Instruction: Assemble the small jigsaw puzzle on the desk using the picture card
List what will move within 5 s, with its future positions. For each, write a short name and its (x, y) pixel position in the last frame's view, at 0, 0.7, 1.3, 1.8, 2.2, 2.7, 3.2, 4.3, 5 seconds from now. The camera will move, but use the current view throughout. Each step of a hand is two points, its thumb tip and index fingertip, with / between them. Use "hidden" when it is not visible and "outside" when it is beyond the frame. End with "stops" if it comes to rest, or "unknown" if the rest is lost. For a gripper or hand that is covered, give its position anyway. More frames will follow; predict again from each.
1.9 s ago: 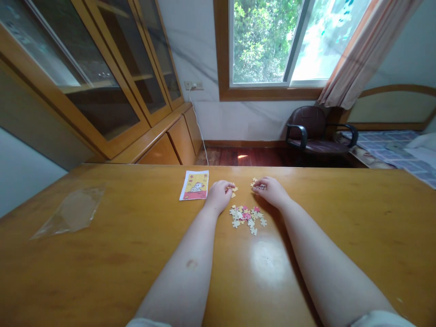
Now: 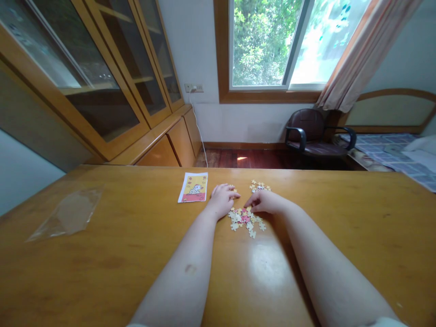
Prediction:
yellow puzzle piece: (244, 209) (242, 202) (236, 198) (237, 197) (237, 197) (237, 197) (237, 197) hidden hidden
yellow puzzle piece: hidden hidden hidden (253, 221) (253, 221) (253, 219) (241, 202) (240, 198) hidden
right hand: (252, 212)/(246, 208) (248, 209)/(246, 205) (251, 210)/(251, 206) (252, 212)/(253, 209) (255, 216)/(254, 211) (257, 220)/(257, 218) (246, 205)/(243, 204) (268, 229)/(261, 214) (242, 215)/(239, 196)

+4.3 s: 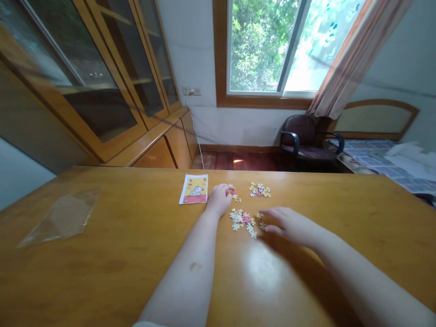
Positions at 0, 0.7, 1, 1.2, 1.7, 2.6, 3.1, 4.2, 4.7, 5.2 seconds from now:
pale yellow puzzle piece: (262, 226) (262, 226) (262, 226) (261, 225) (260, 208) stops
right hand: (267, 229)/(260, 214) (242, 216)/(239, 197) (261, 217)/(259, 215) (263, 231)/(259, 224) (261, 207)/(262, 210) (255, 243)/(258, 243) (259, 231)/(263, 229) (258, 216)/(263, 224) (255, 215)/(252, 215) (260, 211)/(256, 207)

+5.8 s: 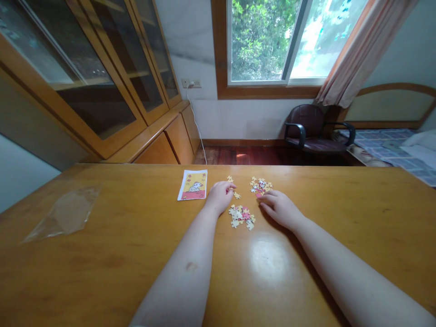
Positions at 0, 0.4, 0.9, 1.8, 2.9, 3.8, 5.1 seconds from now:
pink puzzle piece: hidden hidden hidden hidden hidden (253, 208) (241, 202)
left hand: (231, 191)/(236, 190) (230, 191)/(235, 190) (231, 191)/(236, 190) (241, 202)/(244, 200) (240, 198)/(244, 197) (242, 200)/(243, 201) (236, 194)/(237, 194)
right hand: (262, 204)/(257, 202) (244, 244)/(236, 208) (239, 247)/(227, 218) (249, 210)/(243, 209) (249, 211)/(251, 211) (252, 202)/(253, 201) (249, 208)/(245, 207)

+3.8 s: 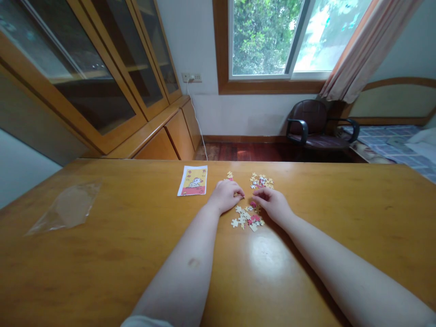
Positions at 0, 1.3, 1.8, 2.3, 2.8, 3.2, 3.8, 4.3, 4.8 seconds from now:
pink puzzle piece: (253, 204) (242, 198) (240, 194) (240, 193) (240, 193) (240, 193) (240, 193) (240, 193) hidden
left hand: (243, 196)/(244, 197) (237, 190)/(238, 190) (240, 194)/(242, 196) (240, 192)/(242, 192) (238, 191)/(242, 193) (237, 191)/(242, 191) (237, 190)/(242, 191) (237, 190)/(242, 191) (246, 206)/(247, 205)
right hand: (253, 198)/(254, 197) (249, 204)/(246, 203) (254, 199)/(252, 210) (258, 194)/(260, 209) (252, 204)/(258, 214) (246, 221)/(245, 213) (246, 218)/(244, 216) (250, 204)/(249, 205) (258, 193)/(259, 205)

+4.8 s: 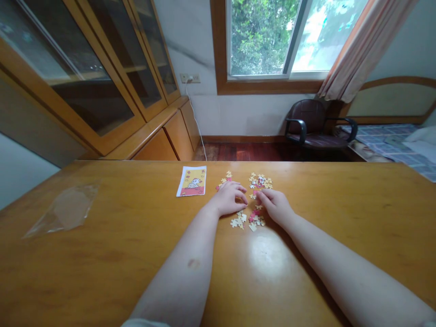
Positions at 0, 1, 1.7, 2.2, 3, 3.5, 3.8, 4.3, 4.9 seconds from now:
pink puzzle piece: (252, 218) (251, 219) (256, 200) (254, 198) hidden hidden hidden hidden hidden
pink puzzle piece: hidden hidden hidden hidden (247, 206) (240, 198) (240, 194) stops
left hand: (246, 206)/(246, 205) (239, 196)/(241, 198) (239, 193)/(243, 195) (238, 193)/(242, 195) (244, 199)/(245, 195) (243, 201)/(245, 191) (238, 198)/(244, 190) (239, 194)/(243, 189) (239, 193)/(243, 190)
right hand: (257, 193)/(258, 205) (251, 221)/(249, 219) (254, 200)/(261, 212) (253, 222)/(256, 216) (254, 202)/(251, 203) (256, 196)/(258, 203) (254, 202)/(259, 214) (259, 205)/(260, 221) (259, 195)/(261, 209)

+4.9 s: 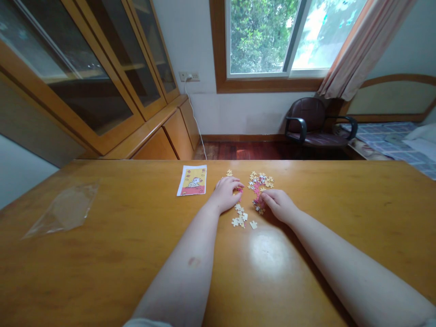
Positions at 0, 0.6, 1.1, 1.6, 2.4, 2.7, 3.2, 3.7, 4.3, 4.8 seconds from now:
left hand: (240, 192)/(244, 189) (240, 192)/(244, 189) (240, 192)/(244, 189) (238, 192)/(244, 189) (242, 195)/(242, 189) (238, 190)/(240, 190) (237, 189)/(240, 190) (238, 188)/(241, 189) (238, 189)/(242, 189) (244, 197)/(246, 199)
right hand: (260, 194)/(262, 208) (258, 197)/(262, 211) (258, 197)/(259, 209) (253, 207)/(255, 217) (251, 202)/(249, 187) (250, 207)/(247, 190) (249, 209)/(241, 195) (249, 206)/(242, 204) stops

